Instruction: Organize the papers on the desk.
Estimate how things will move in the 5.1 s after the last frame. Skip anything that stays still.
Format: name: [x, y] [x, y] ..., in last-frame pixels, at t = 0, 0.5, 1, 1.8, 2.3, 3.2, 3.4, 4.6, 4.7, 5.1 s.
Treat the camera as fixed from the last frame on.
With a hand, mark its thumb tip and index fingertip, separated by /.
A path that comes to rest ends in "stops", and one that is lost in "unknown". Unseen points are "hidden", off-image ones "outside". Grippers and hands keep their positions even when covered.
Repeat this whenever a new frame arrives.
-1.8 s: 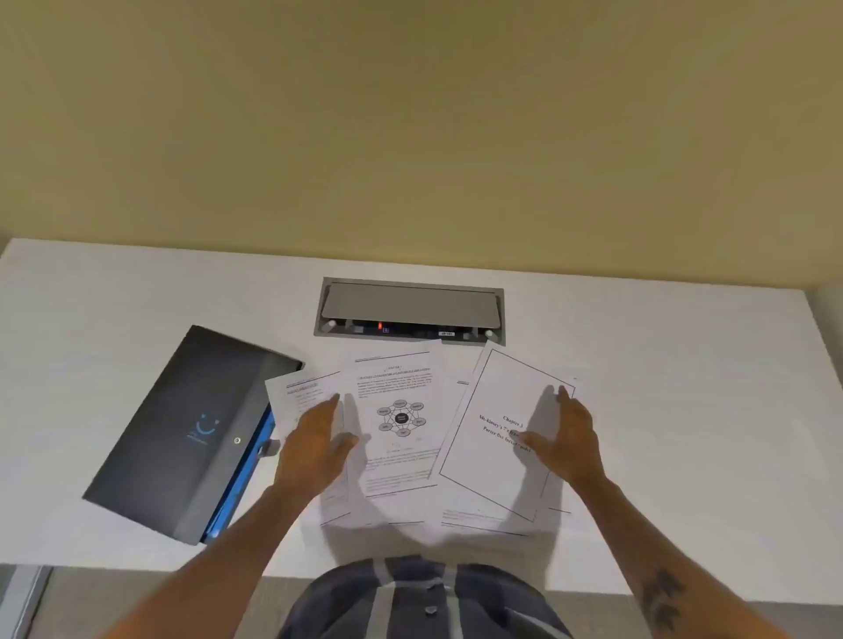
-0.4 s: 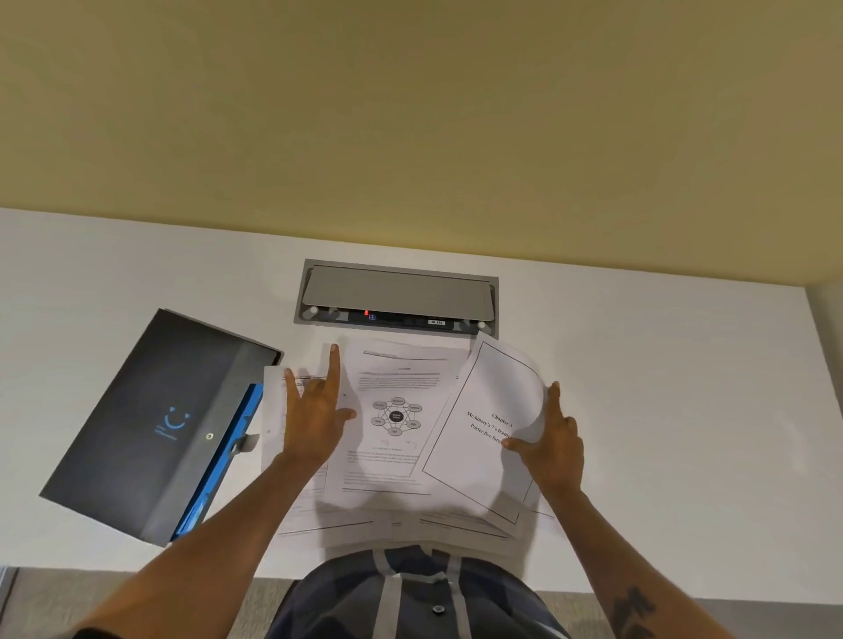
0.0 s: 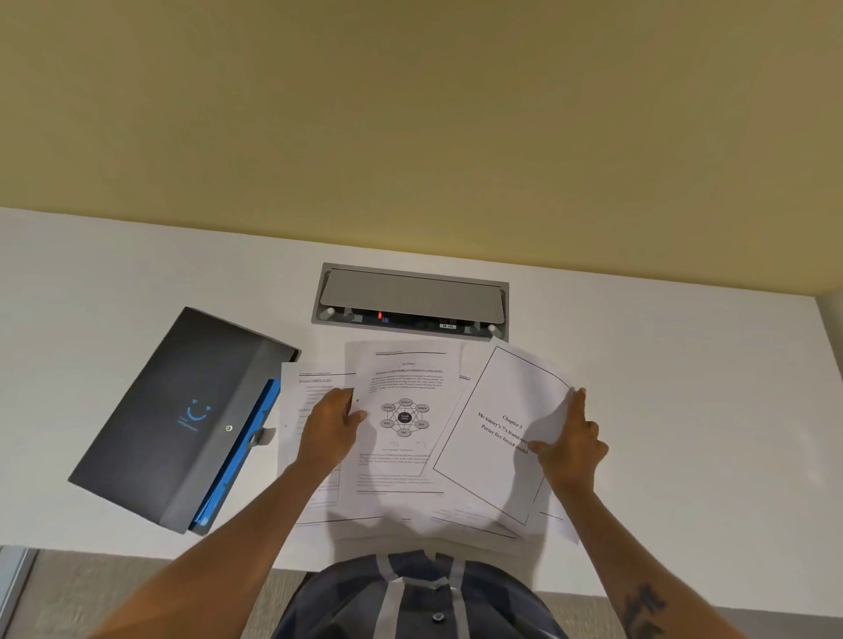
chapter title page with border (top of paper stack): [502, 433] [503, 436] [457, 462] [387, 498] [384, 491] [374, 474] [371, 472] [375, 511] [374, 512] [363, 505]
sheet with hexagonal network diagram: [402, 426] [400, 442] [384, 460] hidden hidden hidden hidden hidden hidden hidden
sheet with text paragraphs: hidden [573, 560] [573, 560] [573, 560] [573, 560] [587, 543] [577, 565] hidden hidden hidden
left hand: [366, 413]/[360, 396] [361, 428]/[354, 414] [342, 445]/[349, 428] [346, 474]/[341, 458] [338, 472]/[334, 487] [328, 461]/[320, 477] [323, 457]/[317, 466] [331, 487]/[329, 496] [334, 497]/[327, 484] [321, 504]/[306, 482]
right hand: [529, 448]/[581, 396] [530, 446]/[592, 394] [486, 456]/[502, 417] [430, 458]/[460, 419] [539, 441]/[566, 377] [548, 452]/[588, 412] [556, 447]/[563, 439] [424, 494]/[411, 484] [422, 498]/[407, 489] [472, 450]/[480, 425]

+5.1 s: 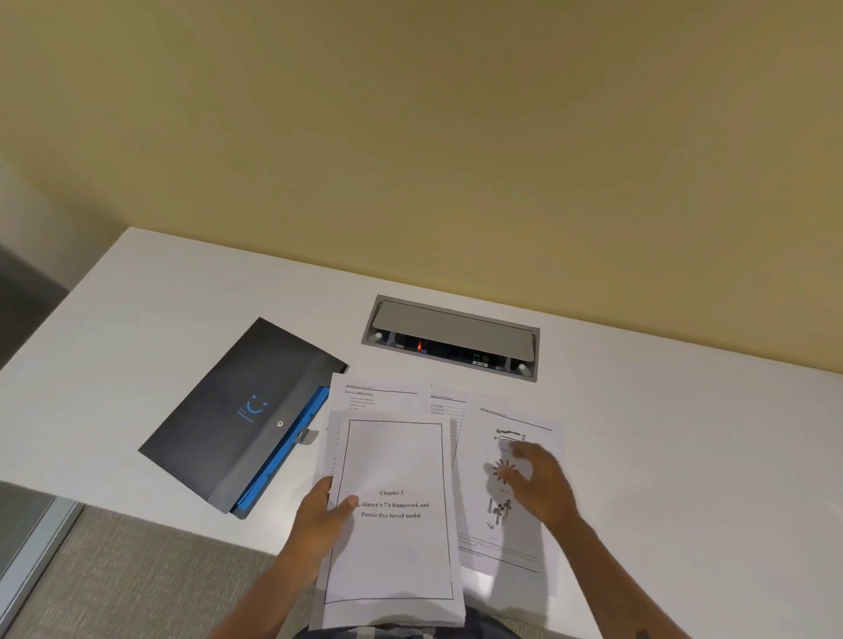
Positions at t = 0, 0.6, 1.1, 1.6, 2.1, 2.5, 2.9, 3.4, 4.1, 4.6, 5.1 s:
chapter title page with border (top of paper stack): [391, 509] [394, 503] [403, 487] [404, 483] [420, 474] [418, 493] [396, 508] [331, 519] [319, 511] [321, 518] [320, 504]
sheet with spinner and figure illustrations: [503, 482] [503, 482] [509, 488] [527, 493] [514, 487] [498, 527] hidden hidden hidden hidden hidden
left hand: [355, 499]/[342, 479] [357, 493]/[346, 480] [369, 479]/[356, 464] [370, 473]/[356, 456] [386, 463]/[377, 445] [379, 480]/[371, 461] [359, 496]/[351, 482] [287, 517]/[284, 503] [274, 514]/[271, 499] [275, 525]/[274, 508] [276, 508]/[274, 490]
right hand: [498, 468]/[506, 447] [515, 490]/[548, 419] [523, 499]/[572, 450] [571, 489]/[568, 487] [533, 464]/[524, 456] [480, 474]/[462, 466] [442, 481]/[429, 485] [397, 445]/[428, 389] [392, 434]/[418, 379] [396, 430]/[429, 377] [418, 414]/[421, 404]

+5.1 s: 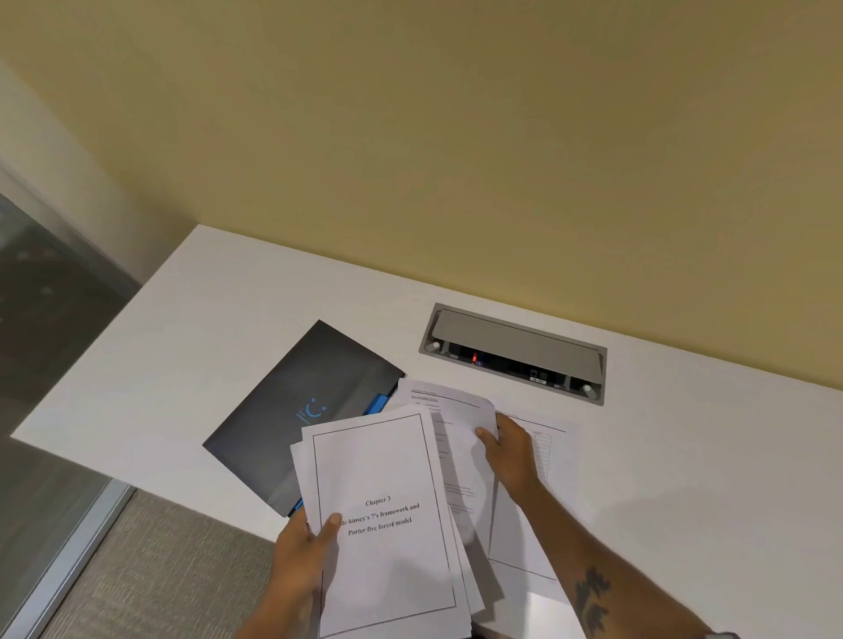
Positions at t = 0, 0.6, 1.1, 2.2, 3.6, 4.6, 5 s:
chapter title page with border (top of paper stack): [381, 519] [417, 501] [423, 525] [414, 495] [434, 512] [380, 526] [396, 523]
sheet with printed lists: [454, 441] [517, 508] hidden hidden hidden hidden hidden
sheet with petal-shaped diagrams: hidden hidden [481, 428] [481, 428] hidden [466, 469] [486, 481]
left hand: [337, 519]/[335, 500] [379, 491]/[376, 466] [384, 511]/[375, 496] [372, 492]/[369, 476] [394, 503]/[392, 491] [336, 532]/[334, 511] [356, 518]/[351, 501]
right hand: [481, 433]/[483, 422] [493, 451]/[483, 452] [491, 458]/[479, 478] [544, 495]/[578, 436] [483, 488]/[466, 468] [475, 462]/[498, 398] [499, 472]/[509, 437]

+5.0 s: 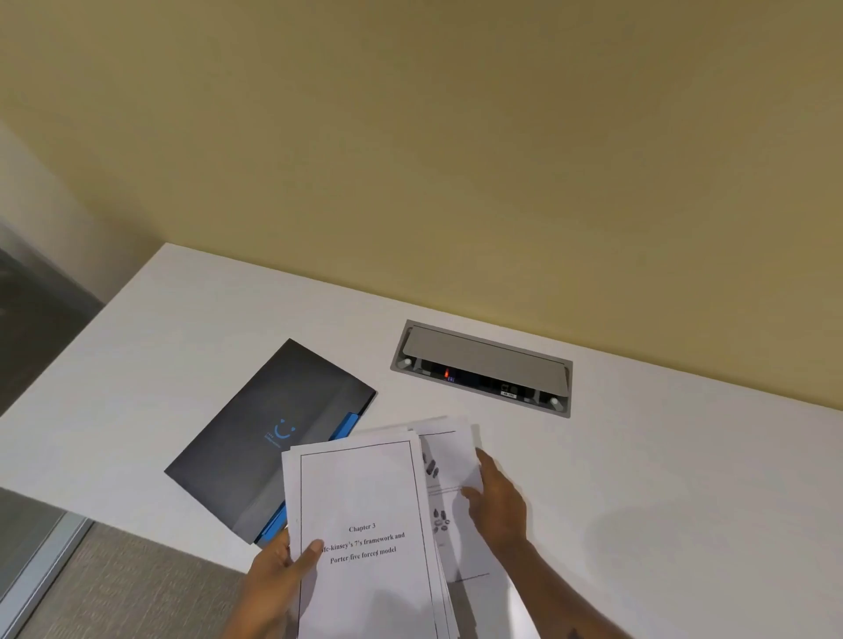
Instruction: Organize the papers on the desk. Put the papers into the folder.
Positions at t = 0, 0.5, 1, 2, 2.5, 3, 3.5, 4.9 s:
chapter title page with border (top of paper stack): [365, 544] [389, 534] [419, 538] [484, 467] [479, 463] [475, 466] [474, 467] [500, 527]
sheet with petal-shaped diagrams: [450, 498] [486, 538] hidden hidden hidden hidden hidden hidden
left hand: [323, 541]/[319, 524] [348, 532]/[343, 509] [371, 524]/[367, 513] [439, 455]/[432, 427] [432, 458]/[424, 431] [425, 462]/[419, 437] [426, 469]/[419, 445] [291, 472]/[287, 427]
right hand: [469, 487]/[479, 452] [483, 517]/[472, 506] [466, 531]/[455, 508] [527, 480]/[538, 460] [518, 490]/[527, 467] [514, 491]/[520, 469] [511, 487]/[512, 473] [539, 542]/[532, 542]

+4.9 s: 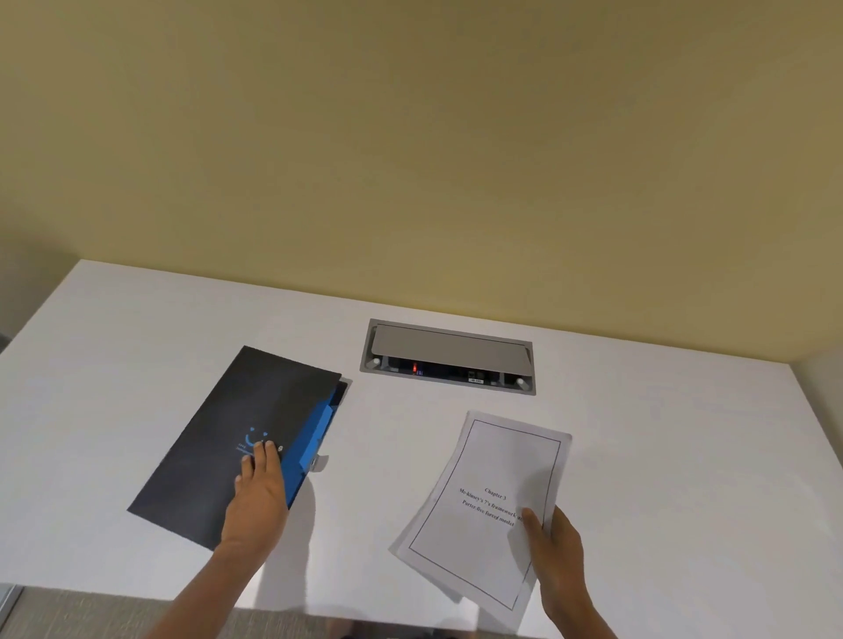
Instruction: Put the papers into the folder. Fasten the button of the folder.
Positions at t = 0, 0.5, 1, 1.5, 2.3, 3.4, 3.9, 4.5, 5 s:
black folder with blue dividers and smiley: [241, 448] [356, 461] [452, 474] [458, 480] [469, 492] [472, 492] [475, 496] [460, 483] [455, 478]
chapter title page with border (top of paper stack): [489, 507] [549, 472] [585, 474] [535, 477] [480, 462] [458, 459] hidden hidden hidden
left hand: [270, 492]/[259, 445] [352, 478]/[356, 432] [440, 475]/[436, 438] [446, 479]/[442, 444] [450, 481]/[441, 448] [454, 489]/[452, 461] [507, 493]/[492, 473] [497, 516]/[478, 464] [453, 521]/[444, 463]
right hand: [527, 514]/[520, 516] [594, 477]/[590, 470] [630, 452]/[623, 443] [562, 428]/[555, 421] [494, 438]/[498, 417] [454, 462]/[470, 443] [506, 476]/[514, 472] [540, 505]/[534, 492] [501, 483]/[493, 478]

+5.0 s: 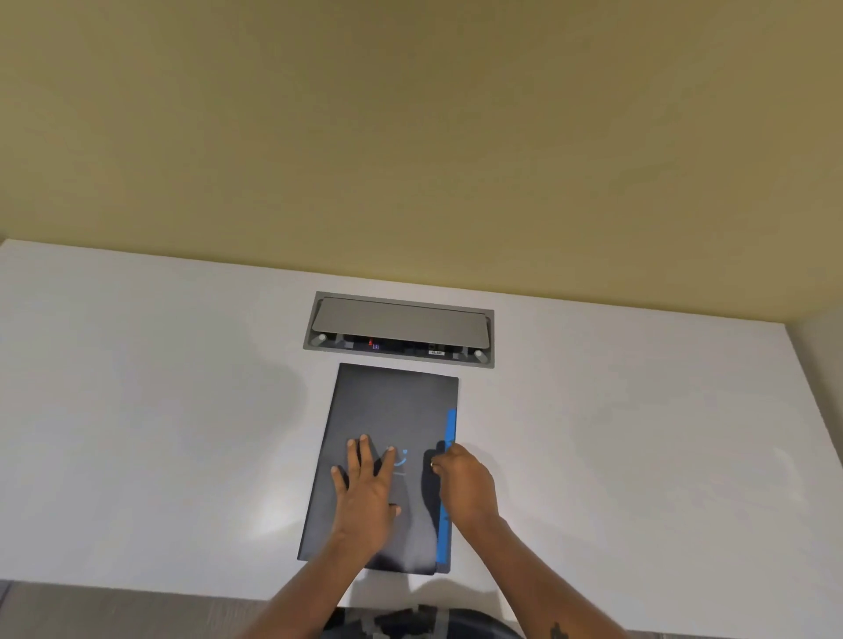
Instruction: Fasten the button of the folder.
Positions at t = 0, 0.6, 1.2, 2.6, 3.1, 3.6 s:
black folder with blue dividers and smiley: [386, 465] [383, 463] [386, 463] [213, 387] [233, 341] [234, 335]
left hand: [395, 504]/[388, 445] [384, 505]/[382, 445] [352, 468]/[343, 434] [144, 375]/[149, 375] [182, 326]/[178, 329] [180, 331]/[171, 335]
right hand: [444, 465]/[438, 460] [436, 462]/[438, 450] [435, 465]/[452, 443] [254, 386]/[270, 370] [264, 352]/[287, 334] [265, 355]/[294, 337]

